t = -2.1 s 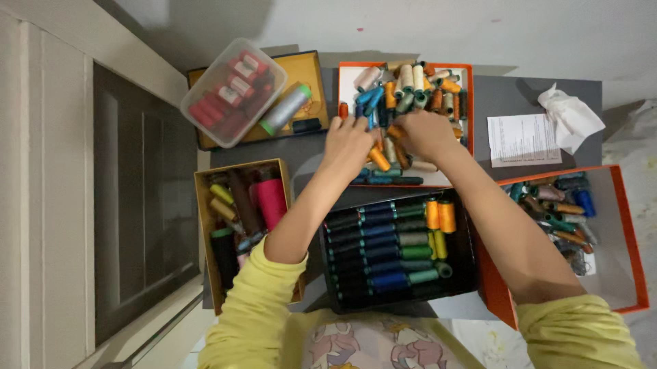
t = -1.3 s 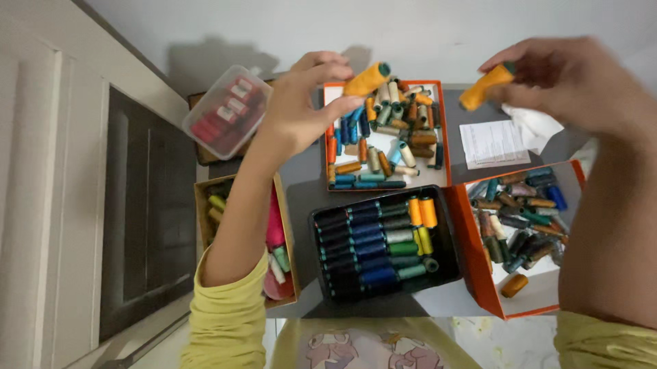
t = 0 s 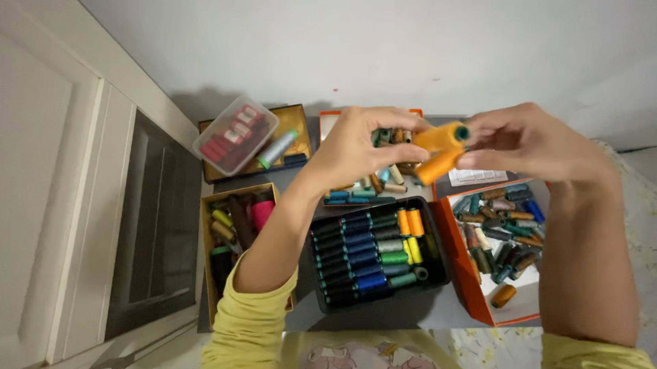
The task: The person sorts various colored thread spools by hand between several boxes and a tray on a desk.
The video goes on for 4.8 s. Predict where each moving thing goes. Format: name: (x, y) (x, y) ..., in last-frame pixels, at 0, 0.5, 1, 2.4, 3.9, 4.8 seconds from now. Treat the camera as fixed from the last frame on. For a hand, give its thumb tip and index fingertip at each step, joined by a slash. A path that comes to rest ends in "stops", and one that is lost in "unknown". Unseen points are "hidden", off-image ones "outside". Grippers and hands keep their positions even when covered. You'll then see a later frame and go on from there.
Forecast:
bright orange thread spool: (441, 136) (419, 179) (398, 215) (413, 248) stops
bright orange thread spool: (438, 165) (439, 220) (417, 243) (424, 249) stops
amber thread spool: (503, 295) (503, 295) (503, 295) (503, 295) (456, 250) (387, 209)
left hand: (420, 158)/(427, 130) (411, 192)/(409, 166) (390, 221)/(390, 205) (409, 211)/(426, 197) (448, 211)/(442, 228) (340, 194)/(335, 169)
right hand: (464, 159)/(451, 141) (455, 229)/(444, 210) (422, 257)/(426, 248) (476, 249)/(472, 232) (474, 247)/(464, 227) (396, 216)/(398, 208)

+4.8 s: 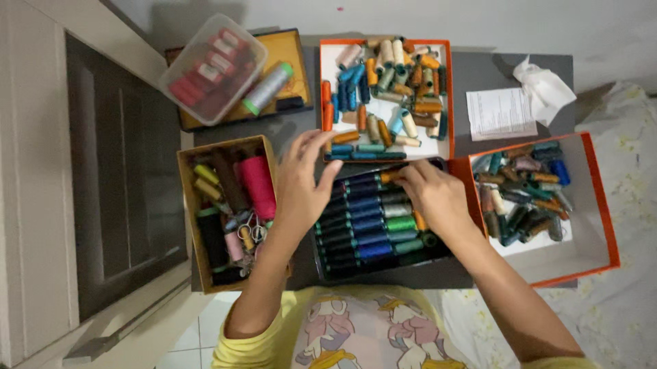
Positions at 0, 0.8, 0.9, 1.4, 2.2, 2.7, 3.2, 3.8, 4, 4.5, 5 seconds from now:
bright orange thread spool: (371, 72) (371, 72) (371, 72) (370, 84) (370, 98) (319, 77) (396, 176) (385, 193) stops
bright orange thread spool: (429, 62) (429, 62) (429, 62) (429, 62) (429, 62) (429, 62) (429, 62) (429, 62) (429, 62) (446, 53) (481, 67)
left hand: (339, 163)/(333, 133) (342, 142)/(340, 121) (340, 138)/(339, 117) (368, 99)/(370, 63) (359, 116)/(356, 96) (314, 93)/(311, 71) (365, 178)/(365, 148) (371, 180)/(374, 164) (369, 170)/(372, 156) (364, 144)/(366, 126) (440, 131)/(439, 144)
right hand: (401, 185)/(404, 177) (430, 83)/(423, 81) (438, 69)/(425, 61) (415, 56)/(403, 42) (382, 105)/(373, 81) (384, 115)/(377, 95) (408, 185)/(403, 164) (439, 116)/(439, 106) (438, 63)/(431, 53) (457, 57)/(449, 49) (506, 77)/(504, 56)

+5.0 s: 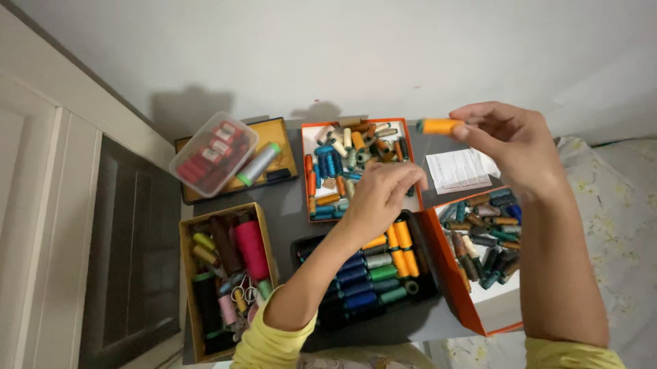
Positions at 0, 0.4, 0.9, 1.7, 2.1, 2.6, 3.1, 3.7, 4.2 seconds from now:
bright orange thread spool: (440, 126) (424, 167) (403, 216) (386, 240) stops
bright orange thread spool: (357, 140) (357, 140) (357, 140) (357, 140) (357, 140) (385, 126) (424, 150) (454, 147) (400, 233)
left hand: (417, 175)/(418, 186) (401, 177)/(411, 178) (377, 185)/(380, 178) (351, 206)/(349, 191) (340, 201)/(335, 186) (331, 192)/(330, 177) (418, 178)/(422, 180) (334, 180)/(321, 137) (344, 187)/(335, 150)
right hand: (461, 132)/(457, 118) (433, 177)/(427, 161) (421, 218)/(413, 206) (394, 244)/(398, 233) (393, 145)/(388, 138) (389, 139)/(393, 121) (441, 158)/(437, 139) (471, 157)/(465, 137) (413, 240)/(408, 221)

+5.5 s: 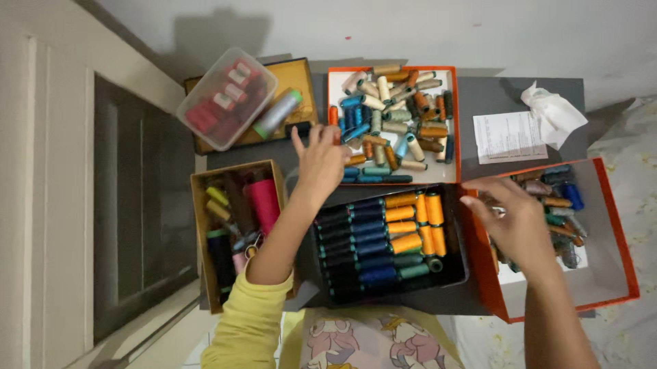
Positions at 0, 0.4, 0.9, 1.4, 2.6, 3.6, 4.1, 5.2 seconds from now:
rust brown thread spool: (441, 107) (441, 107) (441, 107) (440, 102) (449, 122) (443, 256) hidden hidden
left hand: (345, 161)/(349, 157) (351, 170)/(350, 162) (362, 165)/(362, 146) (356, 170)/(353, 150) (404, 154)/(409, 126) (378, 203)/(402, 192) (428, 255)/(426, 251) (417, 233)/(438, 208)
right hand: (466, 203)/(467, 185) (490, 203)/(494, 189) (469, 137)/(467, 130) (440, 110)/(442, 105) (458, 117)/(448, 88) (461, 271)/(447, 255) (466, 271)/(453, 260) (451, 249)/(453, 247)

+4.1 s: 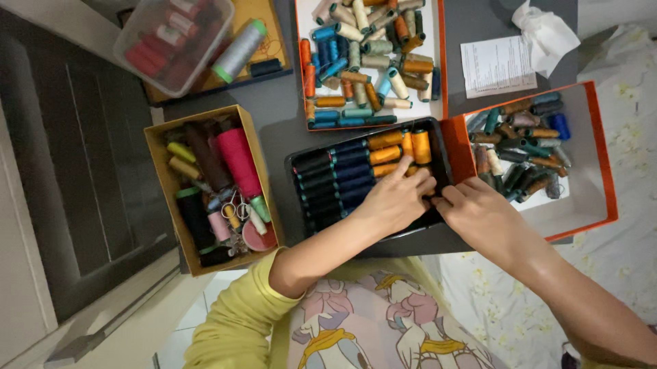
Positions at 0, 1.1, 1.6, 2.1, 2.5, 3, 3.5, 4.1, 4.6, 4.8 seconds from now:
rust orange thread spool: outside outside outside outside (384, 6) (437, 4) (497, 18) (406, 205) (394, 178) (391, 180)
left hand: (417, 204)/(415, 201) (405, 182)/(428, 153) (408, 185)/(428, 155) (407, 197)/(415, 148) (393, 191)/(399, 141) (411, 56)/outside (424, 123)/(450, 95) (365, 163)/(370, 130) (373, 190)/(377, 170) (373, 190)/(373, 183)
right hand: (457, 216)/(444, 206) (442, 195)/(443, 193) (438, 203)/(438, 198) (416, 42)/(422, 16) (375, 9)/(399, 10) outside (526, 18)/outside (421, 202)/(419, 190) (412, 182)/(411, 171) (411, 183)/(401, 172)

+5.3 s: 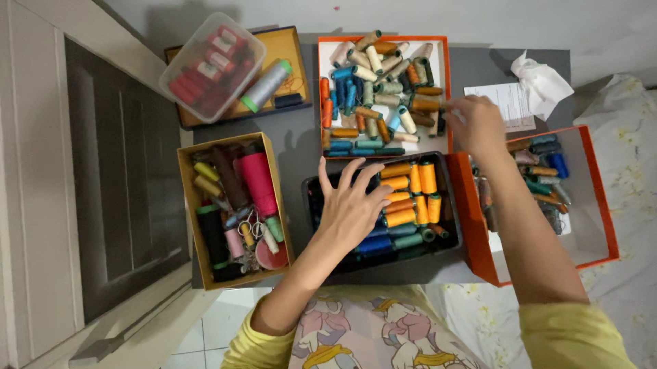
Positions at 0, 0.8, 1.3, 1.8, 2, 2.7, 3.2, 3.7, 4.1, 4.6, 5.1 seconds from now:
ochre thread spool: (426, 105) (421, 118) (464, 115) (477, 121) (465, 109) (422, 164) (415, 228) (406, 225) (400, 226) stops
rust orange thread spool: (413, 74) (413, 74) (413, 74) (413, 74) (413, 74) (413, 74) (413, 74) (413, 74) (413, 74) (413, 74) (447, 96)
left hand: (386, 202)/(386, 193) (401, 143)/(397, 112) (346, 108)/(353, 102) (429, 128)/(420, 67) (427, 133)/(430, 137) (413, 150)/(412, 149) (382, 164)/(393, 139) (370, 173)/(378, 154) (318, 157)/(317, 139) (309, 155)/(307, 136) (385, 147)/(374, 100)
right hand: (448, 115)/(448, 104) (433, 129)/(431, 109) (472, 122)/(480, 103) (486, 129)/(489, 106) (481, 121)/(480, 104) (441, 168)/(437, 149) (430, 236)/(425, 219) (412, 231)/(416, 216) (442, 108)/(439, 100) (410, 89)/(423, 86) (471, 103)/(476, 98)

